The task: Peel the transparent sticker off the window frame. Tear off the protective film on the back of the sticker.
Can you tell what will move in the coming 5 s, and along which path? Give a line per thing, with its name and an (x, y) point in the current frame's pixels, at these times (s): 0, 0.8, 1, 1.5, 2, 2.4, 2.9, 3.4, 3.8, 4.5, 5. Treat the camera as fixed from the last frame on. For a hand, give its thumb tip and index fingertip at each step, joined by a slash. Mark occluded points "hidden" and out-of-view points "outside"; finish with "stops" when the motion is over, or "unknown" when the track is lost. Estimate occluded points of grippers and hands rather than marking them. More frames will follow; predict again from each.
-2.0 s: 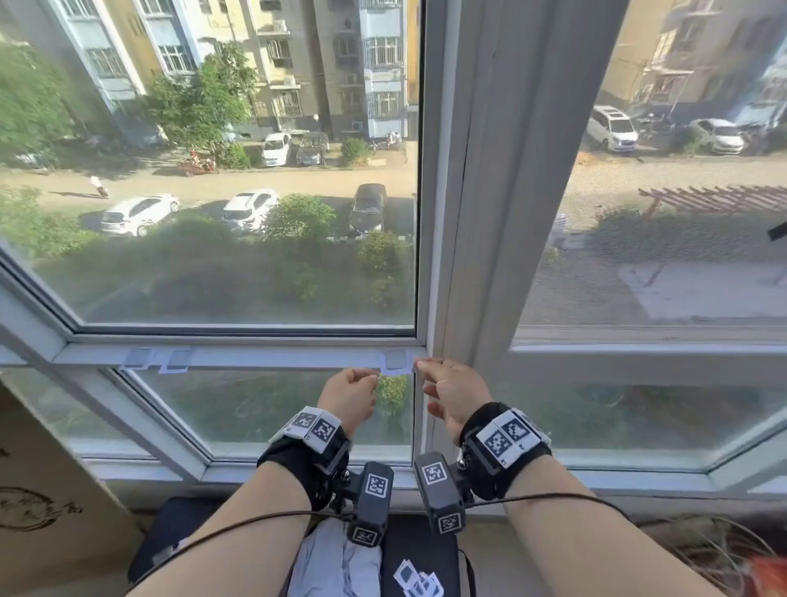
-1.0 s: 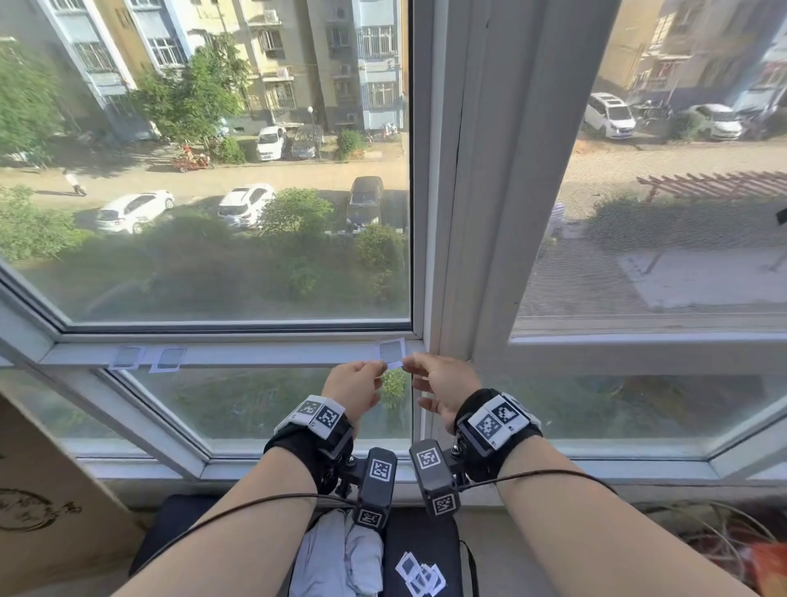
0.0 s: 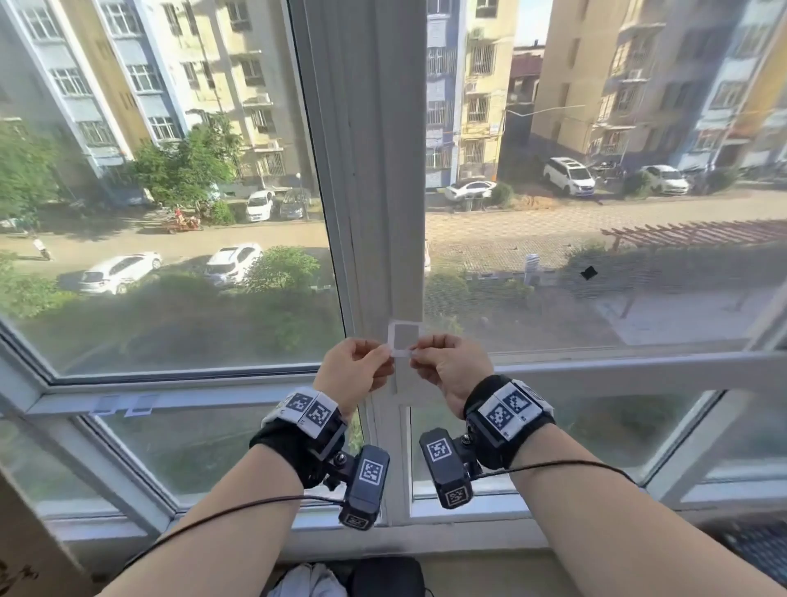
transparent square sticker: (405, 337) (583, 273) (612, 258) (675, 261) (692, 250) (707, 263) (715, 269) (705, 269) (729, 274) (730, 269) (730, 262)
white sticker backing film: (405, 337) (583, 273) (613, 258) (676, 261) (692, 250) (708, 263) (715, 269) (706, 269) (730, 274) (731, 269) (727, 262)
left hand: (385, 347)/(383, 351) (562, 284)/(552, 282) (596, 268)/(579, 267) (651, 264)/(673, 265) (689, 248)/(657, 239) (703, 260)/(708, 258) (724, 264)/(733, 251) (687, 237)/(709, 250) (759, 256)/(752, 236) (739, 250)/(730, 252) (740, 248)/(724, 252)
right hand: (414, 358)/(417, 347) (586, 297)/(595, 286) (622, 279)/(627, 272) (679, 272)/(677, 264) (716, 256)/(710, 257) (739, 246)/(741, 241) (741, 247)/(740, 245) (741, 248)/(745, 248) (734, 252)/(734, 251) (727, 251)/(725, 257) (732, 248)/(733, 253)

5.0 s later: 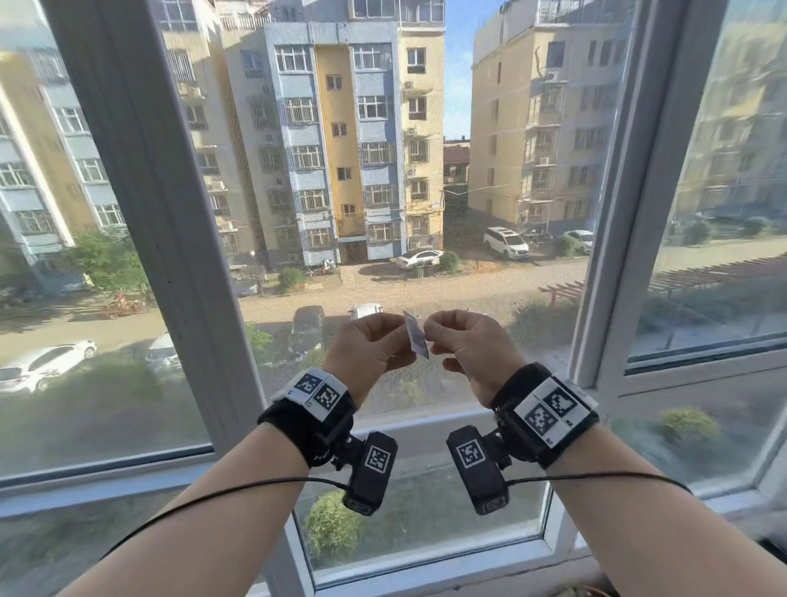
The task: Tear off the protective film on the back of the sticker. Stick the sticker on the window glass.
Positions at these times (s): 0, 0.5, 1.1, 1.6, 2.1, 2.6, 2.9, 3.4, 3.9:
transparent square sticker: (418, 335) (418, 328) (422, 323) (423, 321) (426, 324) (429, 338) (423, 345) (416, 355) (402, 347)
white sticker backing film: (416, 335) (405, 334) (402, 329) (401, 328) (374, 333) (371, 371) (381, 389) (381, 400) (377, 388)
left hand: (413, 325)/(417, 327) (393, 333)/(391, 335) (392, 333)/(386, 328) (378, 336)/(390, 332) (357, 332)/(373, 334) (388, 325)/(385, 328) (412, 339)/(406, 339) (395, 351)/(396, 352) (390, 343)/(390, 347)
right hand: (423, 324)/(426, 327) (435, 320)/(436, 322) (441, 318)/(441, 320) (442, 318)/(443, 320) (447, 319)/(447, 322) (448, 331)/(449, 332) (439, 340)/(441, 340) (434, 345)/(440, 328) (414, 355)/(419, 357)

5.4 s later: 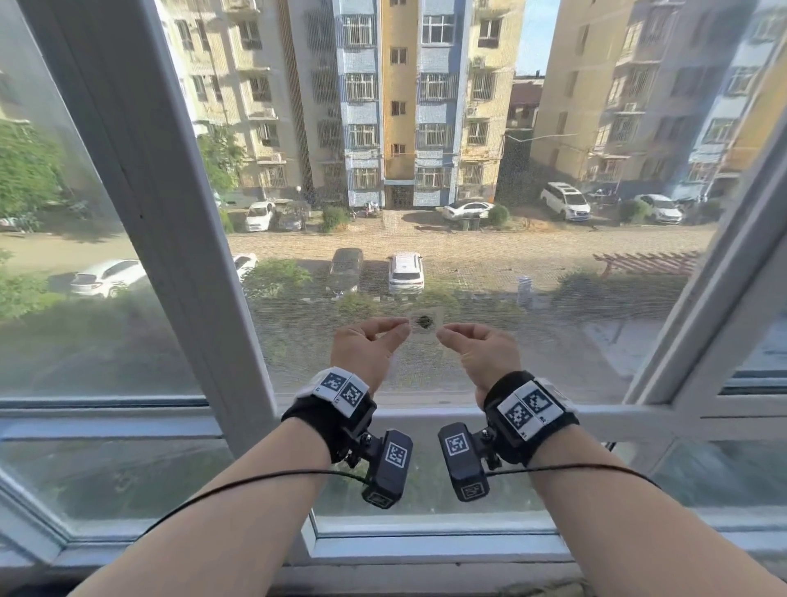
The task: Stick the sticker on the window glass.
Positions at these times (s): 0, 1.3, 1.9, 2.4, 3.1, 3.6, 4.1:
left hand: (410, 324)/(409, 321) (414, 314)/(412, 312) (413, 311)/(410, 310) (416, 314)/(408, 322) (414, 319)/(417, 326) (410, 313)/(411, 318) (409, 298)/(412, 301)
right hand: (437, 331)/(443, 331) (433, 317)/(443, 324) (432, 308)/(450, 326) (434, 307)/(450, 329) (428, 317)/(448, 340) (426, 312)/(451, 344) (420, 296)/(441, 329)

